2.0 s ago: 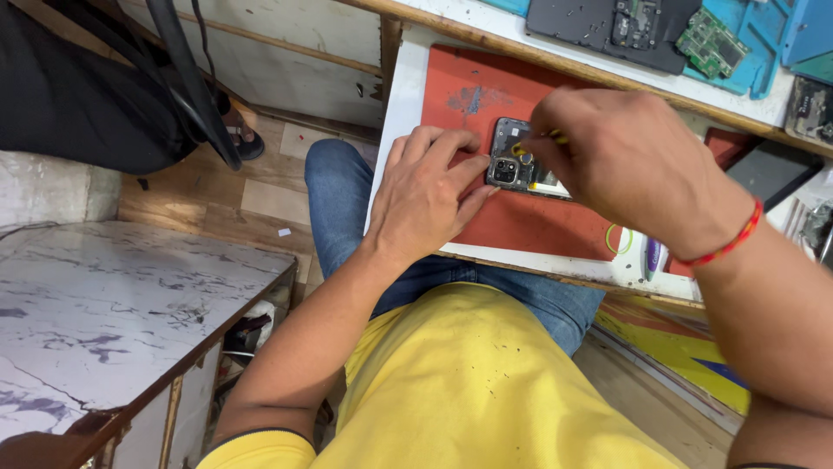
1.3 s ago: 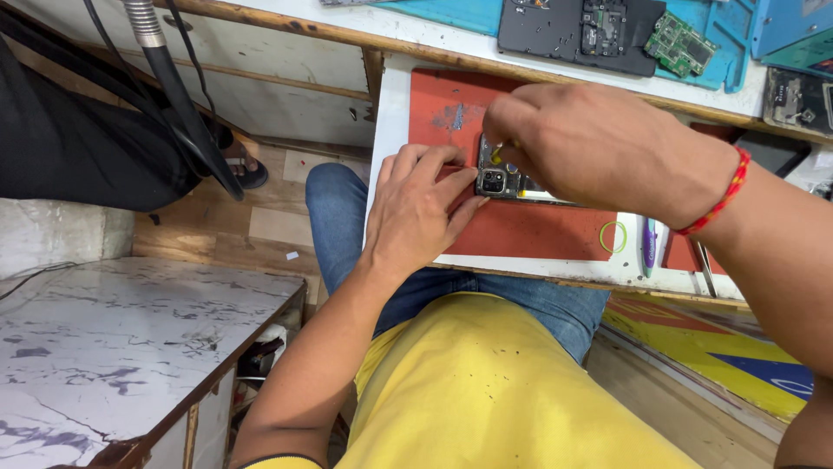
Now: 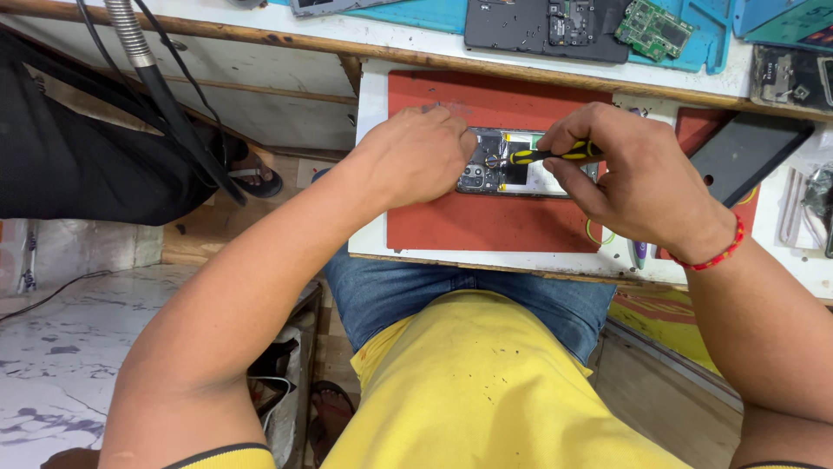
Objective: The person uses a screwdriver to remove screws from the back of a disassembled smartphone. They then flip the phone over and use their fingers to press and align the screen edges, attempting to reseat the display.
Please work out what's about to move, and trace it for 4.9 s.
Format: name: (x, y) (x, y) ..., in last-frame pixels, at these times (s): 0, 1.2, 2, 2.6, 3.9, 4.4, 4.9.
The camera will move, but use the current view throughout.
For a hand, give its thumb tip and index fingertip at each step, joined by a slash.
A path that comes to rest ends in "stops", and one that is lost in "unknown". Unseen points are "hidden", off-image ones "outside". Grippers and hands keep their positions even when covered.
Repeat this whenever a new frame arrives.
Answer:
yellow and black screwdriver: (553, 154) (521, 177) (476, 172) hidden hidden (466, 170) (548, 168)
opened smartphone with exposed battery: (526, 163) (522, 163) (490, 173) (479, 180) (481, 182) (495, 175) (522, 163)
left hand: (456, 153)/(449, 151) (400, 6)/(389, 13) (457, 204)/(449, 180) (456, 193)/(450, 179) (455, 195)/(449, 181) (450, 191)/(449, 182) (439, 181)/(439, 179)
right hand: (551, 165)/(562, 143) (518, 185)/(528, 168) (500, 187)/(489, 159) (481, 175)/(463, 163) (479, 176)/(478, 156) (492, 172)/(482, 162) (565, 180)/(574, 172)

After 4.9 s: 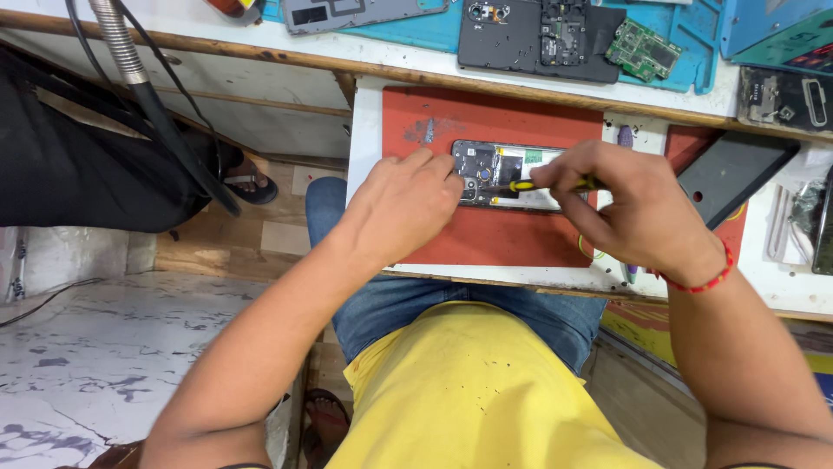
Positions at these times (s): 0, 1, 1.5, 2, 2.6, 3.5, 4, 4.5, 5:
yellow and black screwdriver: (547, 184) (585, 199) (585, 196) (596, 199) (603, 175) (615, 169) (606, 176) (581, 171) (558, 167)
opened smartphone with exposed battery: (521, 176) (510, 174) (510, 174) (510, 174) (510, 174) (476, 201) (470, 201) stops
left hand: (438, 195)/(438, 193) (338, 3)/outside outside unknown
right hand: (563, 195)/(572, 188) (584, 206)/(618, 207) (583, 203)/(618, 204) (594, 204)/(629, 207) (618, 185)/(646, 182) (610, 155)/(683, 156) (583, 155)/(655, 153) (568, 180)/(581, 163) (565, 179)/(577, 153)

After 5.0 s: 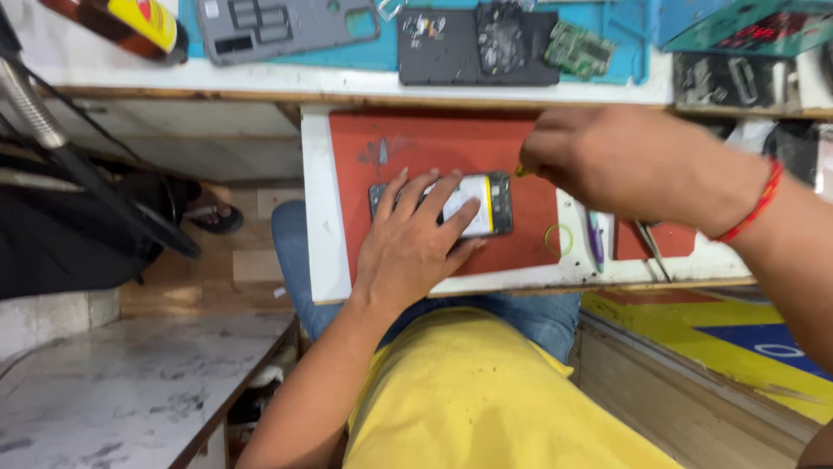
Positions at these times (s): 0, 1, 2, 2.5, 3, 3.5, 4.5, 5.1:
yellow and black screwdriver: (525, 169) (602, 150) (575, 189) (529, 190) (531, 192) (547, 185) (582, 170) (584, 191)
left hand: (479, 244)/(473, 204) (494, 179)/(493, 176) (395, 57)/(389, 44) unknown
right hand: (532, 181)/(541, 153) (606, 159)/(614, 139) (581, 201)/(594, 192) (562, 200)/(542, 191) (553, 205)/(547, 189) (568, 201)/(546, 187) (586, 182)/(597, 163) (585, 202)/(601, 185)

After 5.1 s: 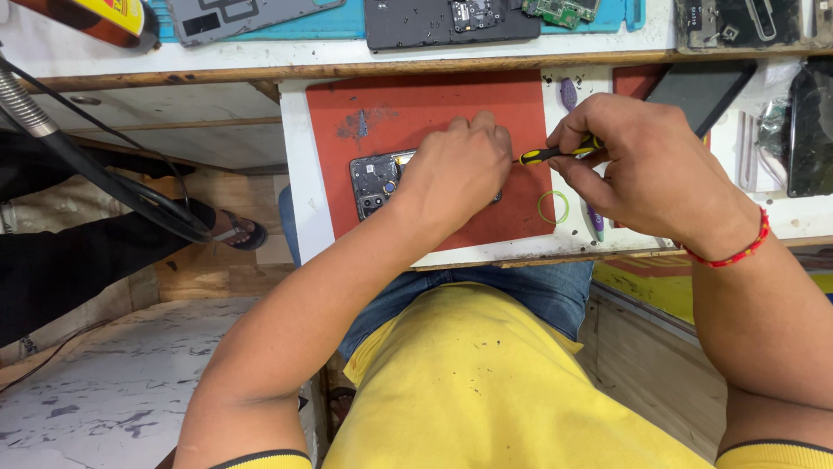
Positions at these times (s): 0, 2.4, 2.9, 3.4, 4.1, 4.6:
yellow and black screwdriver: (554, 152) (529, 153) (530, 153) (507, 151) (497, 156) (497, 156)
right hand: (557, 164)/(571, 144) (540, 163)/(546, 148) (536, 163)/(544, 147) (537, 159)/(529, 136) (513, 165)/(525, 142) (514, 154)/(520, 131)

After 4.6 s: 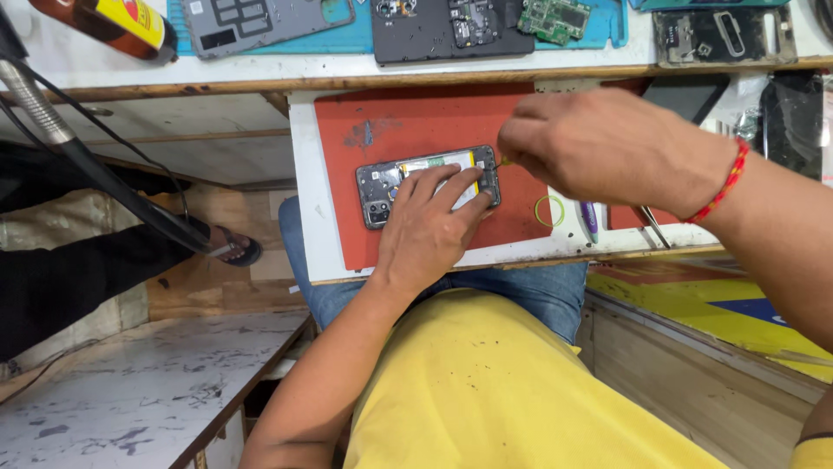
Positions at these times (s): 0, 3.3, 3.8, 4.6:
yellow and black screwdriver: (505, 160) hidden (512, 170) (537, 164)
left hand: (481, 213)/(484, 197) (360, 88)/(355, 82) (493, 215)/(487, 195) (479, 190)/(481, 186)
right hand: (521, 158)/(526, 137) (528, 175)/(523, 160) (534, 181)/(528, 157) (561, 171)/(548, 158)

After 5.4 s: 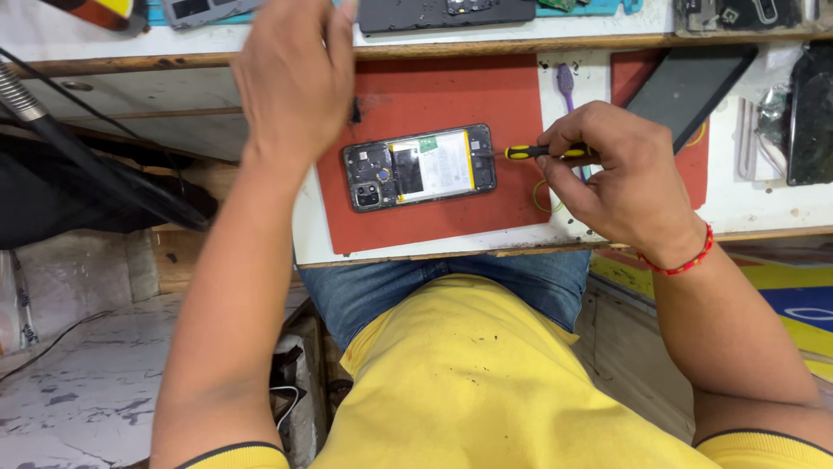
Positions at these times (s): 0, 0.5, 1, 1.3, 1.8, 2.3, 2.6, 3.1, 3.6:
yellow and black screwdriver: (541, 152) (501, 148) (485, 145) (474, 143) (469, 147) (472, 135) (475, 128) (478, 147) (548, 134)
right hand: (544, 158)/(555, 148) (513, 160)/(521, 143) (494, 150)/(475, 141) (480, 155)/(473, 137) (489, 144)/(479, 126) (480, 146)/(482, 120) (486, 147)/(486, 124) (496, 145)/(484, 133) (557, 142)/(577, 124)

